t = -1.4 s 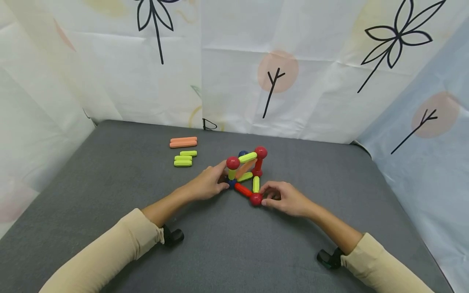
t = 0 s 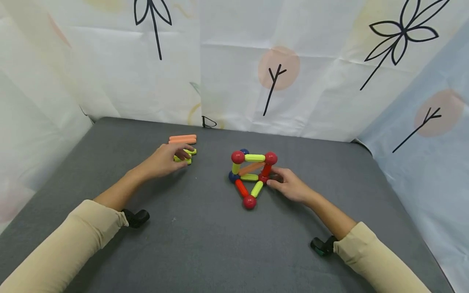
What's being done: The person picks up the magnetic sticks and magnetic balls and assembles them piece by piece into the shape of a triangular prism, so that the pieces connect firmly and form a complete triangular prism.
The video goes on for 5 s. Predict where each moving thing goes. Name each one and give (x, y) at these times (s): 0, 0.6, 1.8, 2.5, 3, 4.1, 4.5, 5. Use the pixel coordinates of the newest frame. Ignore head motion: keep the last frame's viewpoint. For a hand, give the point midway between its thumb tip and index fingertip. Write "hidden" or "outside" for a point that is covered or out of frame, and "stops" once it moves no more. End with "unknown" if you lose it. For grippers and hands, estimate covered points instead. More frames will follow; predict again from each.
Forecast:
short lime-green magnetic stick: (183, 161) (184, 164) (249, 192) stops
blue magnetic ball: (244, 153) (244, 153) (244, 153) (244, 153) (244, 153) (235, 144) (237, 138) (252, 180)
left hand: (189, 158) (182, 164) (250, 194) (241, 186) (232, 152) (234, 140) (235, 136) (252, 177)

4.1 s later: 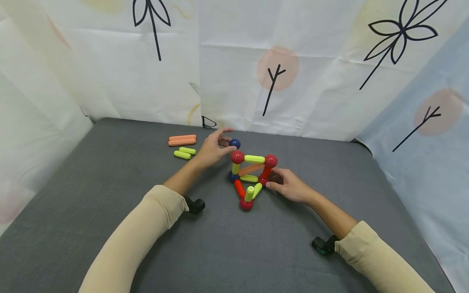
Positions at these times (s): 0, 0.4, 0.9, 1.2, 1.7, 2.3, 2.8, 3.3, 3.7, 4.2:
blue magnetic ball: (234, 144) (236, 139) (252, 182) (252, 187) (253, 193) stops
long orange magnetic stick: (182, 142) (182, 142) (182, 142) (182, 142) (182, 142) (182, 142) (182, 144) (189, 137) (204, 152) (224, 173)
left hand: (234, 140) (234, 136) (252, 177) (252, 182) (230, 160) (177, 133) (177, 143) (183, 137) (204, 155) (227, 178)

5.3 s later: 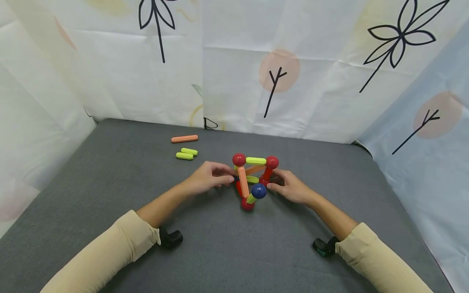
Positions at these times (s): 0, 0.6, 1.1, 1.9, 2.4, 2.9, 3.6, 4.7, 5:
short lime-green magnetic stick: (252, 199) (252, 199) (252, 199) (252, 199) (252, 199) (252, 199) (252, 197) (239, 190) (233, 182)
short lime-green magnetic stick: (185, 155) (185, 155) (193, 164) (243, 175) (248, 175) (247, 174) (247, 174) (244, 166) (244, 161)
blue magnetic ball: (259, 191) (259, 191) (259, 191) (259, 191) (259, 191) (259, 191) (258, 191) (242, 182) (234, 173)
left hand: (232, 177) (184, 153) (194, 159) (237, 166) (239, 165) (242, 175) (244, 178) (236, 180) (231, 177)
right hand: (265, 181) (264, 181) (264, 182) (264, 182) (264, 181) (264, 182) (264, 182) (265, 190) (263, 192)

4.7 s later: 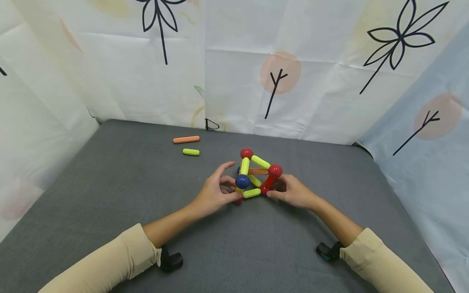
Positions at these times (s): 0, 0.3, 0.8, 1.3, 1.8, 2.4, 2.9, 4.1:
short lime-green magnetic stick: (240, 190) (234, 182) (232, 178) stops
blue magnetic ball: (243, 181) (235, 173) (233, 168) stops
long orange magnetic stick: (186, 139) (186, 139) (186, 139) (186, 139) (186, 139) (187, 139) (190, 142) (245, 186)
left hand: (237, 180) (232, 177) (229, 175) (221, 173) (186, 133) (181, 136) (184, 141) (246, 187)

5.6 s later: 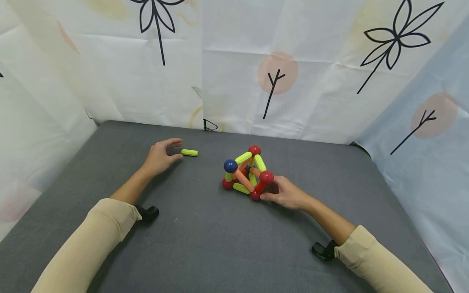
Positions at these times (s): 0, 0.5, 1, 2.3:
short lime-green magnetic stick: (190, 152) (190, 152) (212, 144) (249, 172)
left hand: (180, 148) (186, 148) (208, 141) (246, 169)

